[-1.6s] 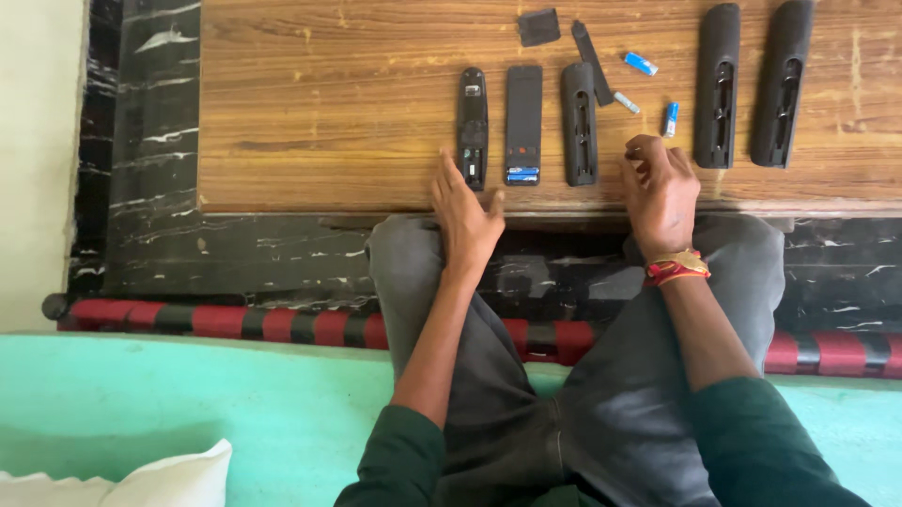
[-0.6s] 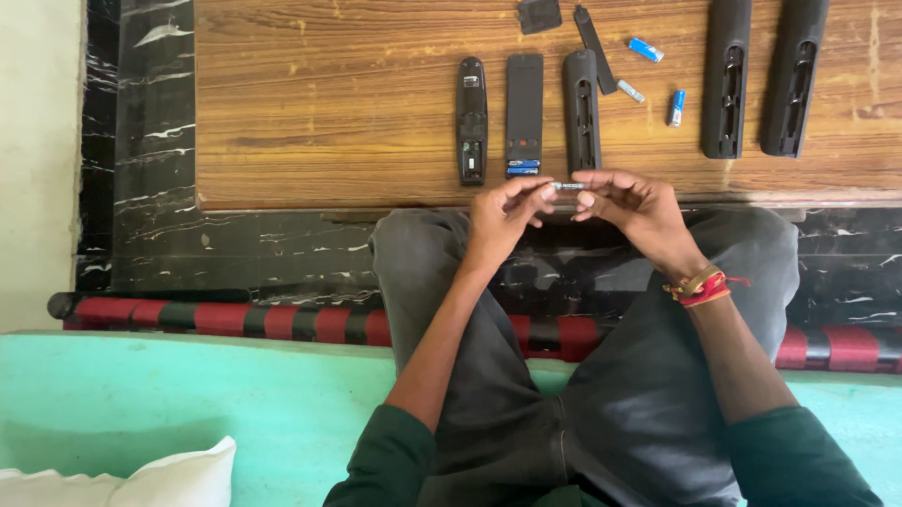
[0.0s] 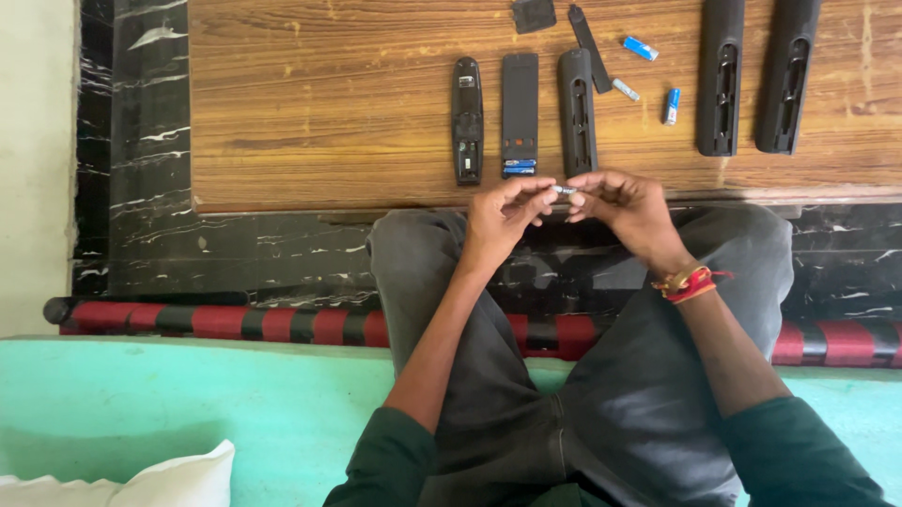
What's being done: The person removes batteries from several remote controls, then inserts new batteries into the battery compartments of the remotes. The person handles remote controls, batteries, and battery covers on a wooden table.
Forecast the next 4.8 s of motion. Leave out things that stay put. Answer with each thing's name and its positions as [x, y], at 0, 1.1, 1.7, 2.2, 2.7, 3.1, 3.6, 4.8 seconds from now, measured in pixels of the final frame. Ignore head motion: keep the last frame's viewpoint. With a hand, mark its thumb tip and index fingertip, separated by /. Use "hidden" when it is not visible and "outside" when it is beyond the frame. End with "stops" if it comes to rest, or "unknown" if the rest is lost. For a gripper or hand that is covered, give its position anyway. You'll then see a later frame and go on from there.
right hand: [578, 198]/[570, 185] [580, 186]/[572, 179] [579, 189]/[571, 175] [566, 202]/[565, 186] [571, 194]/[570, 180] [560, 205]/[554, 191] [569, 189]/[565, 178] [566, 201]/[567, 171]

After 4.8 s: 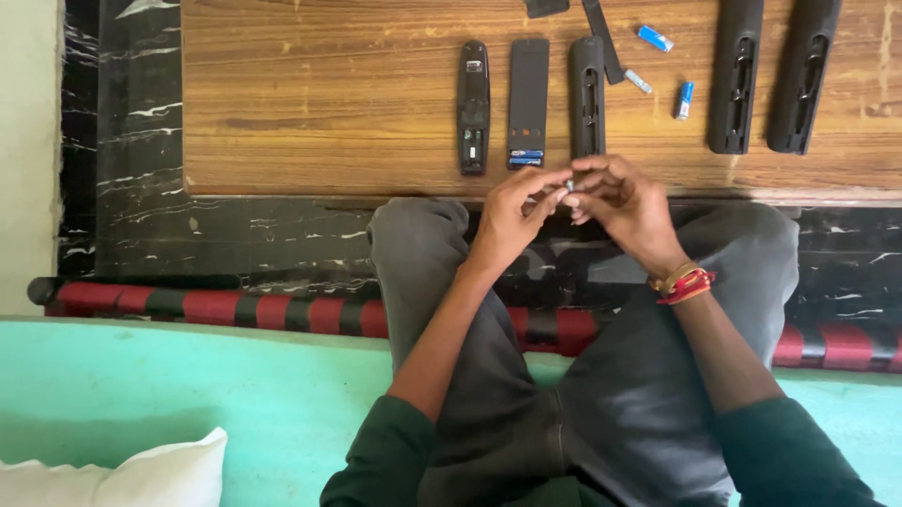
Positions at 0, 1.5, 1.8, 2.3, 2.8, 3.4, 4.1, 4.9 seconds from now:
black and silver battery: [569, 184] [596, 142] stops
light grey battery: [638, 82] [638, 82] [638, 82] [638, 82] [638, 82] [635, 71] [571, 197] [577, 188]
left hand: [557, 195]/[566, 165] [584, 224]/[590, 164] [583, 224]/[589, 164] [576, 229]/[567, 164] [570, 229]/[565, 169] [571, 215]/[566, 173] [574, 211]/[574, 180] [566, 198]/[573, 182]
right hand: [576, 198]/[578, 167] [626, 158]/[601, 122] [622, 172]/[607, 130] [577, 167]/[613, 127] [581, 165]/[612, 142] [632, 85]/[647, 86] [575, 210]/[563, 204] [599, 195]/[588, 179]

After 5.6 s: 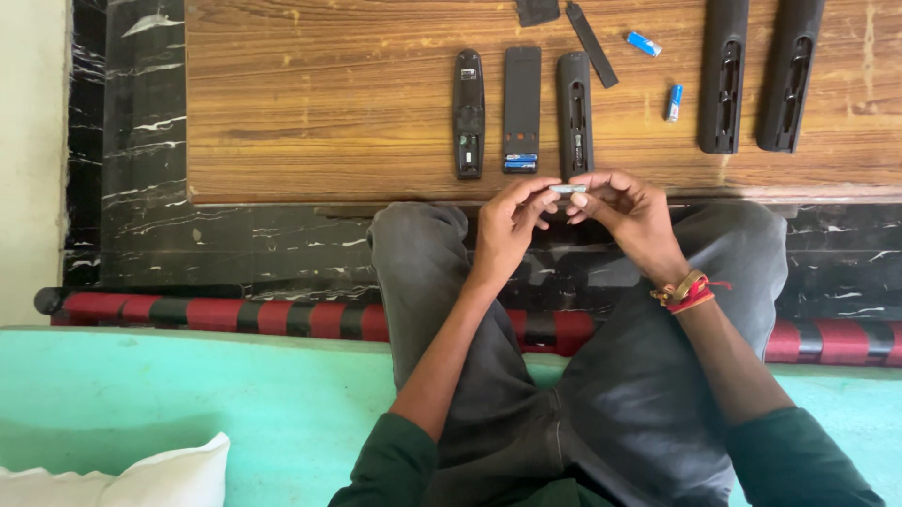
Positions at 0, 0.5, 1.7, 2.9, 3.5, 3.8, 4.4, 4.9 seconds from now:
light grey battery: [567, 189] [560, 187] [563, 186] [578, 220] [592, 121] [572, 107] [559, 109] [558, 114]
left hand: [549, 196]/[557, 180] [546, 195]/[551, 173] [550, 195]/[551, 178] [534, 246]/[528, 227] [537, 254]/[526, 209] [561, 244]/[549, 183] [555, 244]/[556, 173] [555, 246]/[557, 170]
right hand: [579, 201]/[572, 182] [582, 197]/[577, 180] [580, 198]/[575, 181] [612, 217]/[601, 203] [605, 110]/[609, 97] [580, 99]/[582, 88] [560, 105]/[564, 90] [574, 116]/[558, 100]

